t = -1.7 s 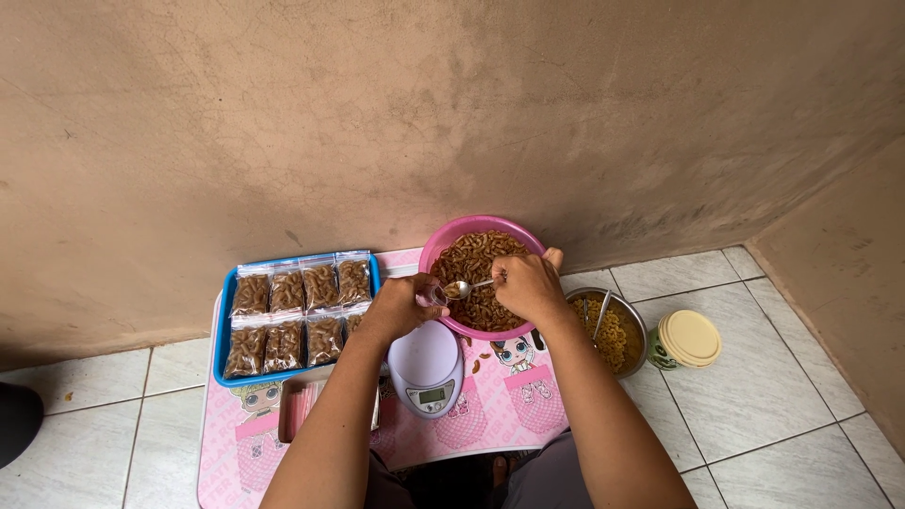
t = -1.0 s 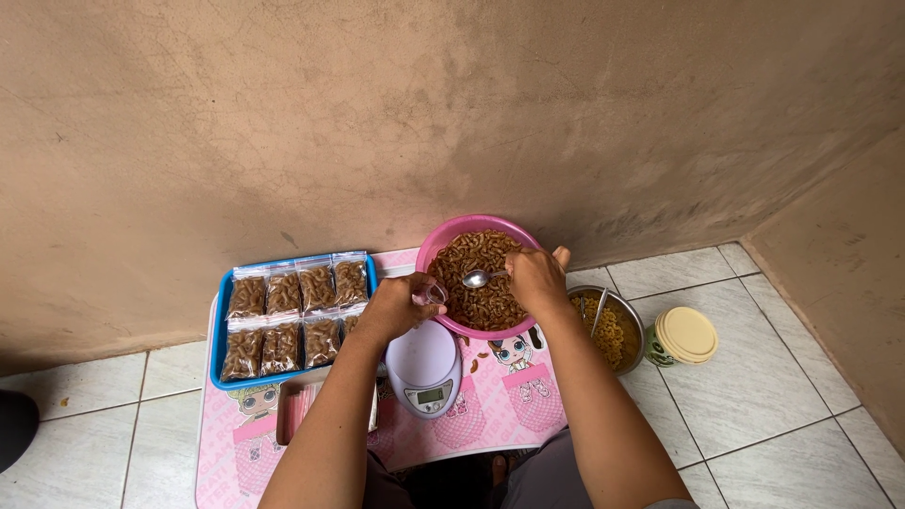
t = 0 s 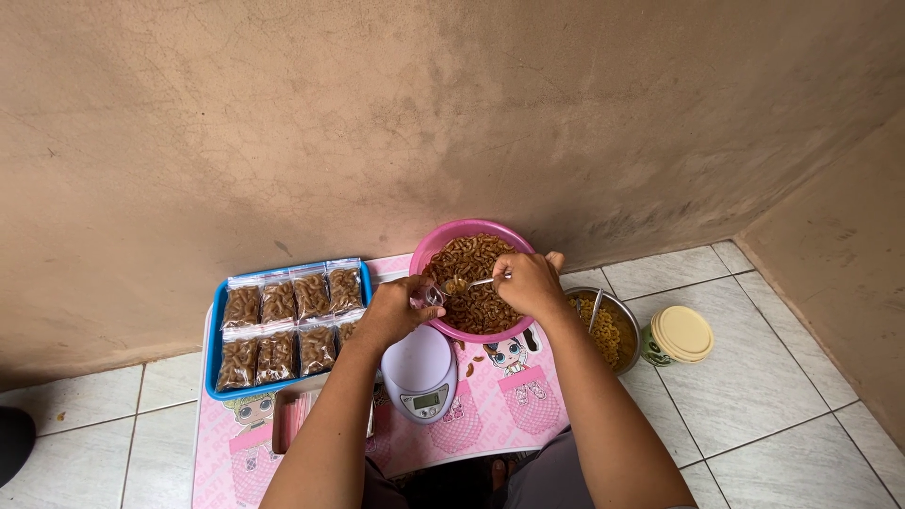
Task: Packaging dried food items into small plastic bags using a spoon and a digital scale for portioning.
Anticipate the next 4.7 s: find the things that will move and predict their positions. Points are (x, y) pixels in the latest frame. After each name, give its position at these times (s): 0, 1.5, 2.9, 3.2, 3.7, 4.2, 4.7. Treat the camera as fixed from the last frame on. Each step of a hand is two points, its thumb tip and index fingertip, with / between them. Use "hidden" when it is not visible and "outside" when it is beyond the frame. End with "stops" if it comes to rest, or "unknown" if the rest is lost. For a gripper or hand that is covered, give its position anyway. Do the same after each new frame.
metal spoon: (475, 283) (460, 275) (470, 284) (466, 286) (462, 284) (487, 295) (474, 303)
right hand: (503, 282)/(499, 285) (489, 273)/(486, 275) (498, 280)/(496, 284) (491, 281)/(492, 289) (488, 277)/(487, 282) (514, 286)/(509, 296) (499, 297)/(491, 302)

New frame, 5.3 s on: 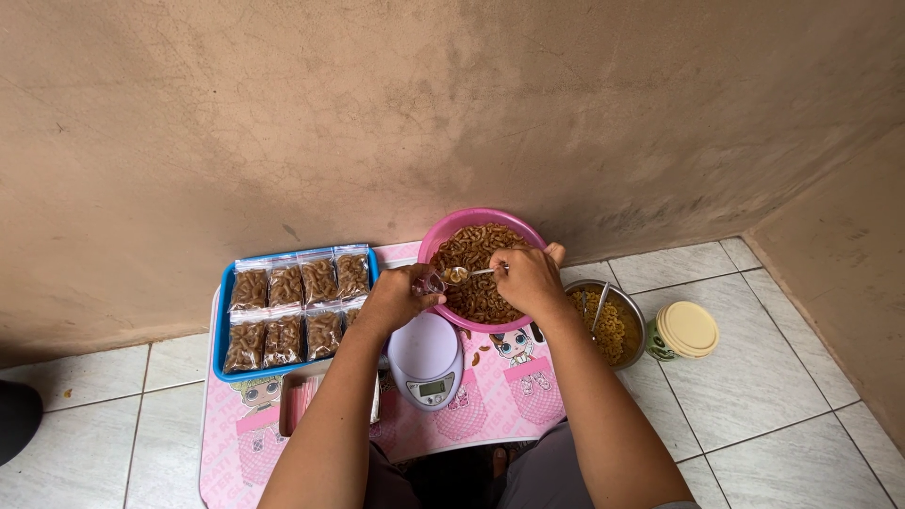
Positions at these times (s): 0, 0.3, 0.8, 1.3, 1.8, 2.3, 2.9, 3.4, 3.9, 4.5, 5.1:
metal spoon: (474, 273) (470, 271) (477, 258) (472, 294) (480, 272) (469, 272) (489, 279) (476, 286) (469, 267) (443, 277) (465, 264)
left hand: (439, 302)/(429, 276) (438, 302)/(429, 276) (435, 297)/(426, 273) (424, 279)/(414, 259) (439, 300)/(429, 275) (436, 301)/(428, 276) (429, 285)/(423, 269) (435, 289)/(426, 272) (441, 297)/(430, 276) (431, 290)/(428, 274) (433, 303)/(426, 285)
right hand: (501, 272)/(497, 276) (496, 269)/(491, 273) (507, 259)/(503, 262) (498, 287)/(489, 297) (509, 271)/(504, 275) (494, 269)/(493, 274) (513, 272)/(506, 278) (507, 277)/(496, 288) (497, 266)/(491, 269) (467, 278)/(453, 274) (498, 264)/(486, 263)

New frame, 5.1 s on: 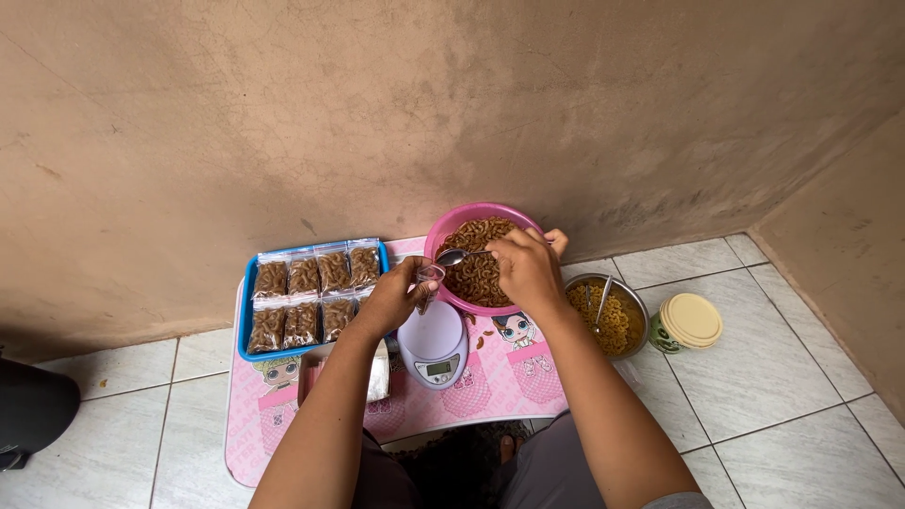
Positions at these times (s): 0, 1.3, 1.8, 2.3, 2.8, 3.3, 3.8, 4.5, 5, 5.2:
metal spoon: (468, 253) (482, 269) (473, 269) (470, 266) (452, 273) (495, 265) (518, 277) (529, 269) stops
small clear plastic bag: (427, 283) (437, 274) (436, 275) (435, 276) (434, 276) (427, 311) (443, 318) (428, 325) stops
left hand: (438, 288)/(431, 271) (445, 291)/(437, 270) (445, 294)/(438, 271) (443, 293)/(438, 270) (439, 286)/(437, 268) (432, 322)/(429, 303) (446, 327)/(444, 308) (425, 298)/(413, 282) (401, 289)/(384, 278) (414, 300)/(399, 282)
right hand: (499, 253)/(487, 252) (509, 266)/(501, 270) (501, 267)/(493, 273) (497, 263)/(489, 266) (477, 269)/(466, 269) (524, 265)/(512, 263) (545, 279)/(534, 277) (560, 272)/(548, 269) stops

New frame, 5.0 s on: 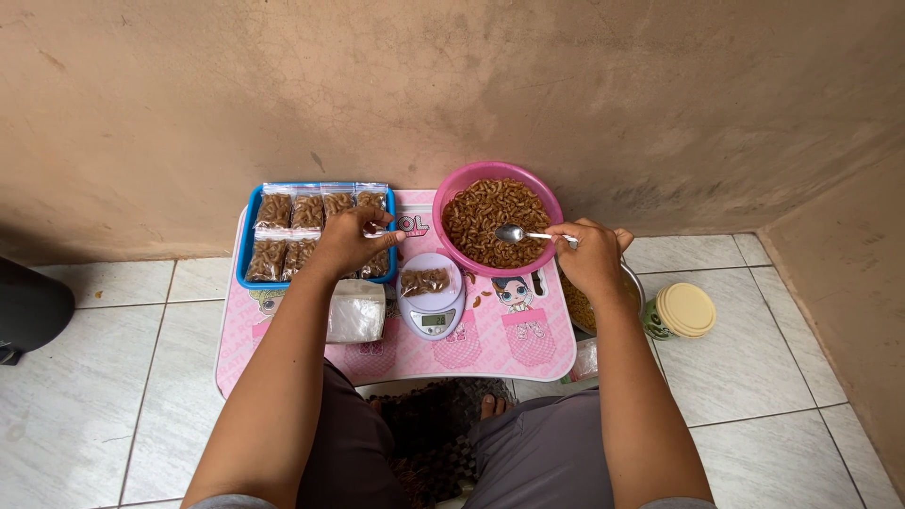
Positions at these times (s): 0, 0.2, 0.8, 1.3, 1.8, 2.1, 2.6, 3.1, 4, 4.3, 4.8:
metal spoon: (530, 235) (529, 233) (520, 225) (492, 235) (480, 196) (487, 193) (489, 214) (495, 213) (469, 218) stops
small clear plastic bag: (426, 280) (426, 280) (432, 278) (428, 270) (434, 217) (447, 209) (460, 215) (444, 217) stops
left hand: (401, 238)/(385, 226) (413, 251)/(400, 233) (436, 303)/(433, 263) (439, 281)/(431, 268) (447, 227)/(445, 220) (466, 220)/(454, 209) (469, 227)/(458, 211) (456, 232)/(446, 214) (454, 236)/(444, 213) stops
right hand: (558, 241)/(548, 237) (558, 241)/(548, 237) (548, 232)/(537, 228) (517, 231)/(507, 232) (510, 200)/(502, 200) (533, 205)/(508, 194) (513, 214)/(498, 214) (519, 216)/(510, 214) (492, 217)/(477, 217) (495, 221)/(485, 221) (487, 223)/(479, 225)

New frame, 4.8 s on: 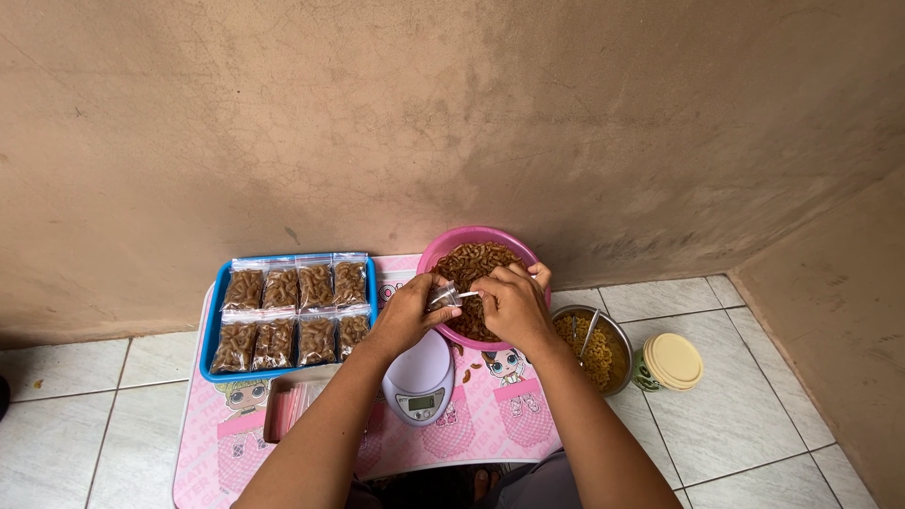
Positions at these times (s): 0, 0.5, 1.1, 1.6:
metal spoon: (468, 294) (475, 301) (500, 282) (517, 281)
small clear plastic bag: (443, 298) (446, 302) (439, 301) (417, 341)
left hand: (455, 314)/(441, 288) (459, 321)/(447, 293) (451, 317)/(438, 296) (427, 360)/(414, 337)
right hand: (485, 293)/(478, 296) (494, 299)/(487, 301) (524, 287)/(513, 286) (542, 286)/(533, 282)

